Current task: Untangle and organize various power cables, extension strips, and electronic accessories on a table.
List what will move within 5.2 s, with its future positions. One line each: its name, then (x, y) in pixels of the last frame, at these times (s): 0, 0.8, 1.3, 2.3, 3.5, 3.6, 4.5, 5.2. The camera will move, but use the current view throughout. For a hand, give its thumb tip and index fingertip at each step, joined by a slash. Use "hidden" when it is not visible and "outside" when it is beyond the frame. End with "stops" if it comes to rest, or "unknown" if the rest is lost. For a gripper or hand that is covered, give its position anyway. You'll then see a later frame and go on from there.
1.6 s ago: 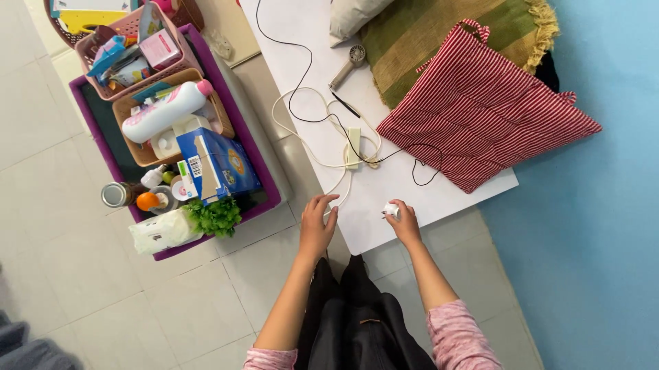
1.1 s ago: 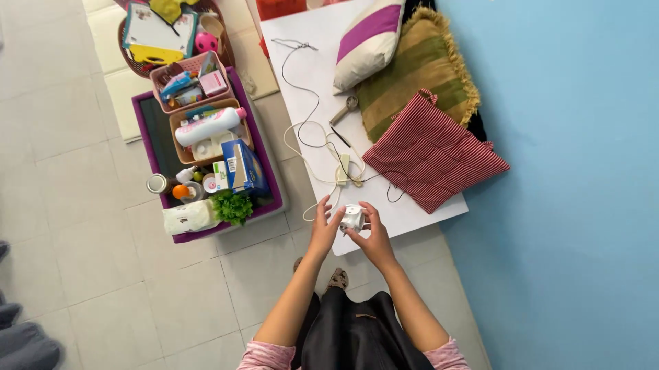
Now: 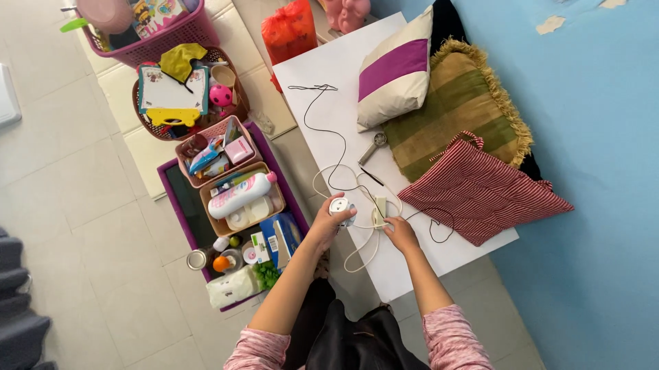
white cube plug adapter: (341, 210) (330, 186) (336, 191) (348, 180) (325, 166) (322, 167) (319, 170) (330, 172)
cream power strip with cord: (380, 211) (380, 211) (380, 211) (380, 211) (382, 199) (383, 200) (381, 167) (327, 140)
thin black cable: (340, 149) (341, 153) (353, 123) (330, 136) (309, 139) (311, 142) (285, 165) (316, 206)
left hand: (353, 212)/(344, 195) (341, 186)/(336, 180) (344, 198)/(336, 178) (357, 196)/(363, 174) (336, 173)/(330, 158) (334, 174)/(328, 159) (335, 175)/(327, 161) (342, 184)/(346, 159)
right hand: (382, 227)/(385, 219) (374, 218)/(378, 211) (401, 190)/(405, 180) (376, 157)/(372, 156) (373, 211)/(395, 195) (374, 211)/(392, 197) (387, 182)/(387, 165) (354, 143)/(340, 134)

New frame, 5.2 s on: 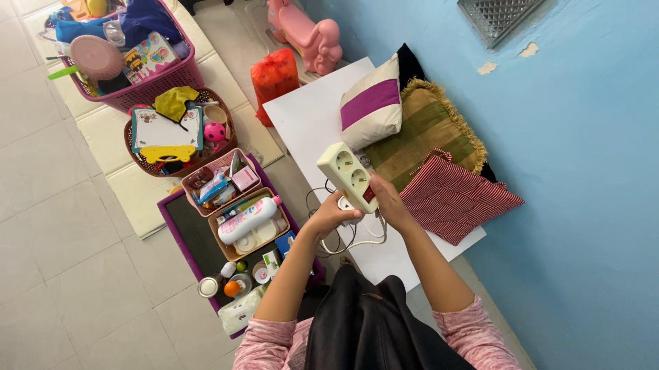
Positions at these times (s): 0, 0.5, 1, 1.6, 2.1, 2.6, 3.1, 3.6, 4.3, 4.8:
white cube plug adapter: (346, 203) (354, 213) (347, 204) (334, 189) (317, 197) (317, 199) (317, 208) (314, 208) (355, 229) outside
cream power strip with cord: (348, 177) (330, 160) (322, 150) (304, 154) (286, 172) (285, 176) (284, 184) (273, 181) (272, 196) hidden
thin black cable: (332, 234) (332, 237) (335, 228) (334, 176) (320, 179) (313, 174) (316, 179) (304, 170) (335, 255) outside
beige handheld fan: (364, 168) (364, 168) (364, 168) (364, 168) (364, 173) (357, 183) (350, 206) (392, 184) (435, 203) (447, 219)
black pen-like stick: (364, 192) (364, 192) (364, 192) (359, 192) (367, 195) (375, 198) (368, 213) hidden hidden hidden
left hand: (360, 213)/(357, 191) (360, 199)/(361, 189) (352, 183)/(355, 188) (334, 171)/(337, 178) (315, 183)/(318, 188) (314, 185)/(317, 189) (314, 194)/(317, 199) (316, 190)/(317, 194) (364, 206)/(365, 199) outside
right hand: (374, 179)/(357, 171) (352, 163)/(342, 150) (367, 151)/(357, 138) (367, 187)/(363, 184) (352, 187)/(354, 178) (351, 192)/(364, 186) (349, 219)/(355, 217) (375, 196)/(379, 196) (408, 218)/(413, 210) (412, 246)/(415, 230)

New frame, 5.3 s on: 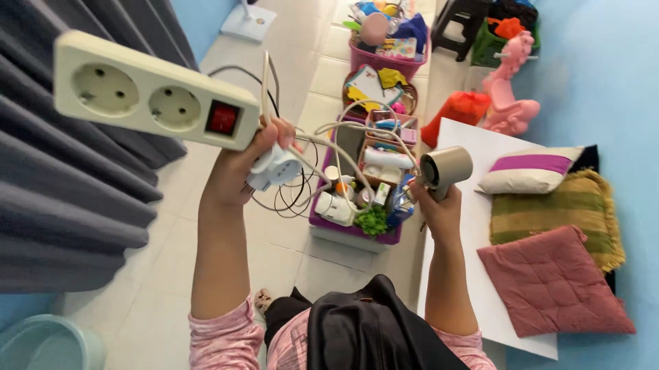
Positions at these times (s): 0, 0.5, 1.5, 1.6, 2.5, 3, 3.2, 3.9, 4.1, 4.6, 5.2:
white cube plug adapter: (274, 168) (161, 225) (200, 95) (204, 83) (244, 1) outside outside outside outside outside outside
cream power strip with cord: (157, 95) (126, 181) (193, 61) (198, 50) outside outside outside outside outside outside outside
thin black cable: (293, 190) (143, 243) (177, 94) (183, 81) outside outside outside outside outside outside outside
beige handheld fan: (445, 170) (319, 162) (328, 79) (329, 69) outside outside outside outside outside outside outside
black pen-like stick: (423, 225) (302, 215) hidden hidden hidden hidden hidden hidden hidden hidden hidden
left hand: (272, 130)/(279, 144) (171, 203)/(176, 209) (202, 79)/(206, 89) (206, 66)/(209, 76) outside outside outside outside outside outside outside
right hand: (415, 185)/(419, 178) (299, 176)/(303, 175) (311, 87)/(316, 86) (312, 77)/(317, 75) outside outside outside outside outside outside outside

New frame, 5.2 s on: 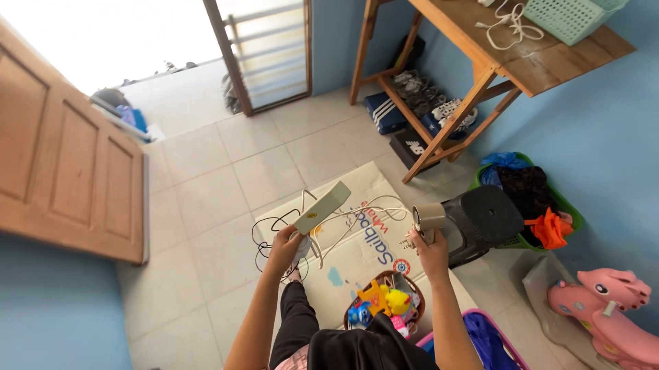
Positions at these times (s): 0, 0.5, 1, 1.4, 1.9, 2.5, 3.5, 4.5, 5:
white cube plug adapter: (301, 249) (310, 137) outside outside outside outside outside (462, 3) (456, 8)
cream power strip with cord: (322, 208) (338, 103) outside outside outside hidden outside outside outside
thin black cable: (265, 247) (279, 125) outside outside outside outside outside outside outside
beige handheld fan: (428, 219) (423, 129) outside outside outside outside outside outside outside
left hand: (305, 231)/(306, 234) (319, 149)/(319, 153) (378, 27)/(381, 31) outside outside outside outside (466, 30)/(464, 36) (461, 31)/(455, 34)
right hand: (413, 231)/(414, 229) (413, 158)/(414, 159) (434, 31)/(441, 37) outside outside outside (488, 5)/outside (470, 32)/(485, 21) (465, 32)/(473, 23)

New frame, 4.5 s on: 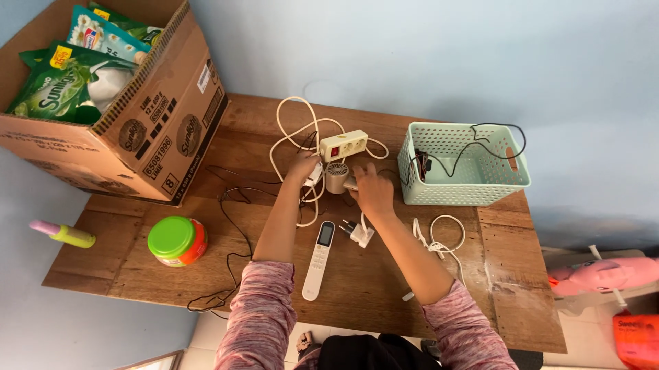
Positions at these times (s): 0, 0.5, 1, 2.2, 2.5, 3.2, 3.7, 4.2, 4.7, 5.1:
white cube plug adapter: (313, 174) (310, 180) hidden (339, 201) stops
thin black cable: (232, 221) (235, 222) (257, 241) stops
beige handheld fan: (340, 179) (338, 178) (359, 194) stops
white charger with cable: (360, 234) (360, 234) (360, 234) (351, 226) (348, 225) (385, 235) (378, 231) (377, 228) (385, 234) (379, 230)
white two-pin power cord: (445, 242) (445, 242) (445, 242) (464, 238) (462, 239) (543, 302) stops
left hand: (319, 158)/(320, 160) (314, 160)/(306, 163) (311, 173)/(308, 163) (375, 234)/(367, 220) (351, 225)/(341, 206) (371, 228)/(356, 203) (376, 239)/(370, 216) (380, 244)/(376, 210) (384, 249)/(382, 216) (381, 243)/(376, 212)
right hand: (353, 193)/(358, 170) (348, 199)/(346, 180) (372, 197)/(375, 178) (486, 243)/(488, 238) (469, 246)/(470, 228) (375, 248)/(387, 219) (412, 231)/(418, 210) (399, 221)/(395, 199) (397, 238)/(396, 213) (396, 240)/(391, 230)

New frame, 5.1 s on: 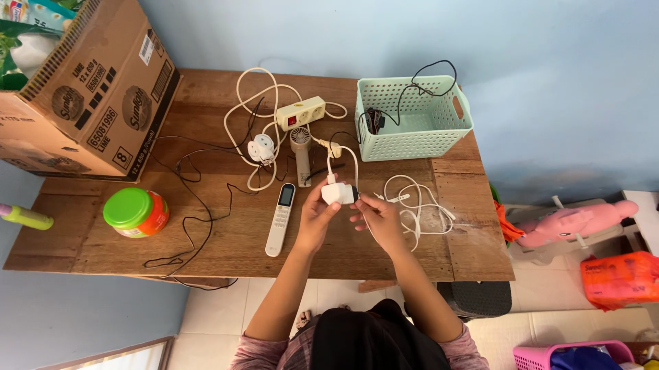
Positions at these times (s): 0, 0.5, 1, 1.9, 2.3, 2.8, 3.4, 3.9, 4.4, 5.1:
white charger with cable: (339, 193) (347, 195) (362, 202) (328, 206) (247, 184) (259, 186) (252, 191) (278, 216) (297, 275) (309, 323)
white two-pin power cord: (418, 206) (418, 206) (418, 206) (418, 206) (418, 206) (395, 211) (475, 184) (444, 193) (394, 162) (394, 162)
left hand: (339, 204)/(334, 176) (353, 204)/(348, 182) (365, 210)/(363, 188) (324, 213)/(335, 192) (246, 190)/(247, 166) (250, 194)/(254, 166) (244, 197)/(248, 171) (272, 226)/(274, 199) (297, 281)/(293, 257) (310, 320)/(301, 299)
right hand: (360, 203)/(356, 195) (357, 221)/(363, 219) (384, 212)/(387, 202) (413, 197)/(436, 202) (441, 195)/(448, 183) (402, 211)/(396, 200) (563, 183)/(560, 183) (468, 201)/(471, 197) (401, 217)/(423, 190) (319, 355)/(316, 348)

